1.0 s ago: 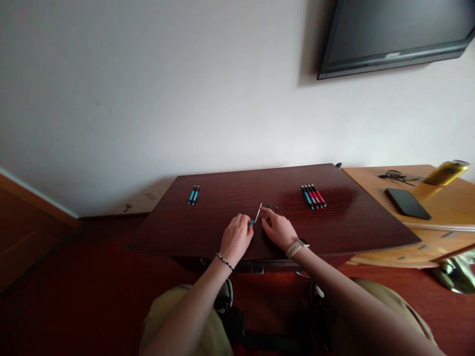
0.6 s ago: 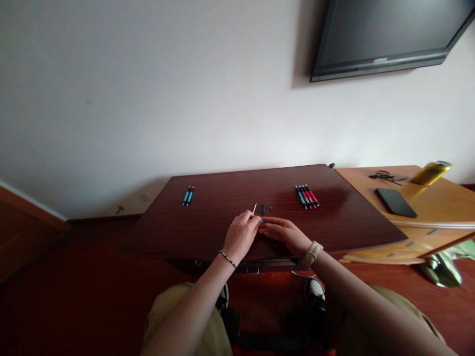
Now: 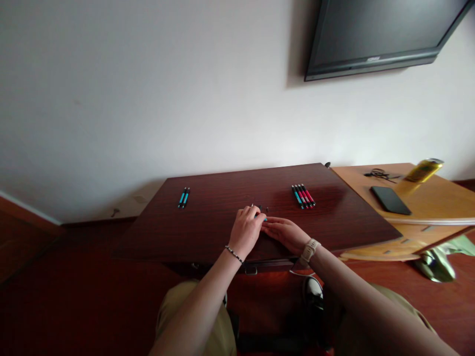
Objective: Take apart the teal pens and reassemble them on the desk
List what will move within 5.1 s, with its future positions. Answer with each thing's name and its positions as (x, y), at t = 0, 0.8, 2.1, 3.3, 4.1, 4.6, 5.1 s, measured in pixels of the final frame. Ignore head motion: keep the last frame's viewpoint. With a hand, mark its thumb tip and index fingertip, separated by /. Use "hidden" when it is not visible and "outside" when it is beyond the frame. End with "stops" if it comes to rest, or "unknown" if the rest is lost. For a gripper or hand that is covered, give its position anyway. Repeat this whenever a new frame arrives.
teal pen barrel: (264, 220) (236, 219) (220, 223) hidden (218, 222) (253, 221) (265, 219)
left hand: (263, 220)/(265, 222) (236, 219)/(237, 220) (257, 215)/(258, 217) (237, 214)/(240, 211) (217, 222)/(217, 224) (251, 222)/(254, 221) (266, 220)/(268, 219)

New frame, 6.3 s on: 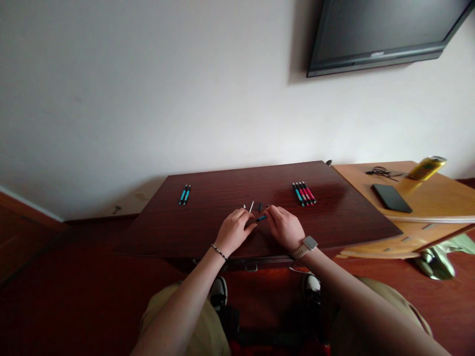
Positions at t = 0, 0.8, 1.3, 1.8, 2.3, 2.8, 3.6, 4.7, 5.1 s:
right hand: (268, 214)/(266, 219) (272, 213)/(270, 219) (270, 214)/(269, 220) (271, 213)/(269, 217) (275, 207)/(271, 213) stops

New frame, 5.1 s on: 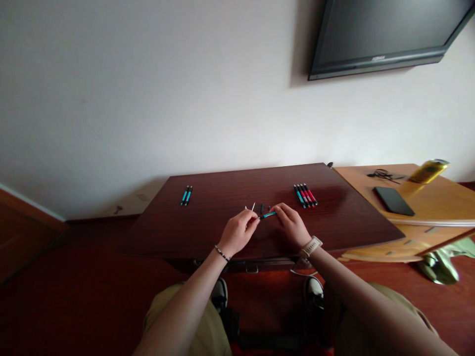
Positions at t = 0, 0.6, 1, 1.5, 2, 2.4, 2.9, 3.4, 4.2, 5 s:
teal pen barrel: (269, 215) (268, 215) (268, 215) (272, 211) (278, 208) (284, 206) (285, 205) (287, 202) stops
small dark pen end piece: (258, 218) (258, 218) (258, 218) hidden hidden hidden hidden hidden hidden (233, 208)
left hand: (258, 221)/(257, 224) (260, 222)/(259, 221) (257, 220)/(257, 225) (231, 210)/(232, 215) (229, 207)/(227, 215) (231, 206)/(228, 214) (230, 201)/(226, 213) (229, 212)/(229, 213) (230, 208)/(234, 209) (231, 210)/(236, 205)
right hand: (276, 208)/(271, 214) (275, 207)/(272, 214) (276, 208)/(271, 215) (280, 204)/(277, 211) (285, 203)/(282, 209) (286, 204)/(292, 210) (286, 205)/(293, 209) (287, 204)/(295, 208) stops

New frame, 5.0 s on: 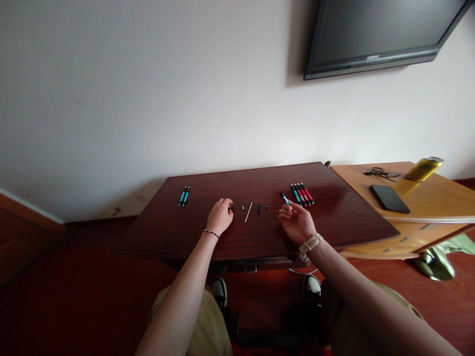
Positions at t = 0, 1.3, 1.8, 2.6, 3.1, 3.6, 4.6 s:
teal pen barrel: (285, 199) (270, 201) (264, 202) (262, 206) (254, 218) (249, 222) (228, 211)
left hand: (228, 210)/(233, 205) (231, 209)/(231, 205) (227, 209)/(229, 205) (230, 206)/(232, 201) (249, 227)/(252, 225) (246, 226)/(249, 224) (228, 216)/(227, 216)
right hand: (287, 203)/(294, 205) (275, 202)/(284, 209) (269, 202)/(278, 210) (268, 204)/(276, 210) (256, 213)/(266, 217) (253, 216)/(263, 218) (262, 216)/(272, 221)

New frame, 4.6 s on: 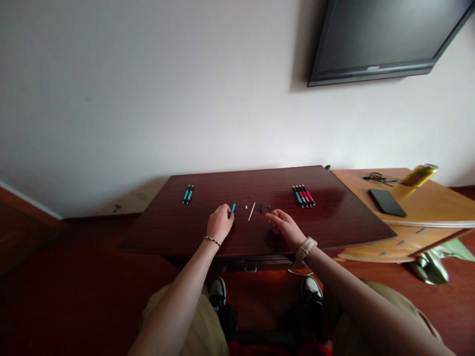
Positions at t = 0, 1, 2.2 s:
left hand: (232, 214)/(231, 214) (236, 212)/(235, 212) (252, 205)/(254, 207)
right hand: (267, 214)/(276, 220) (272, 212)/(278, 221) (277, 206)/(269, 213)

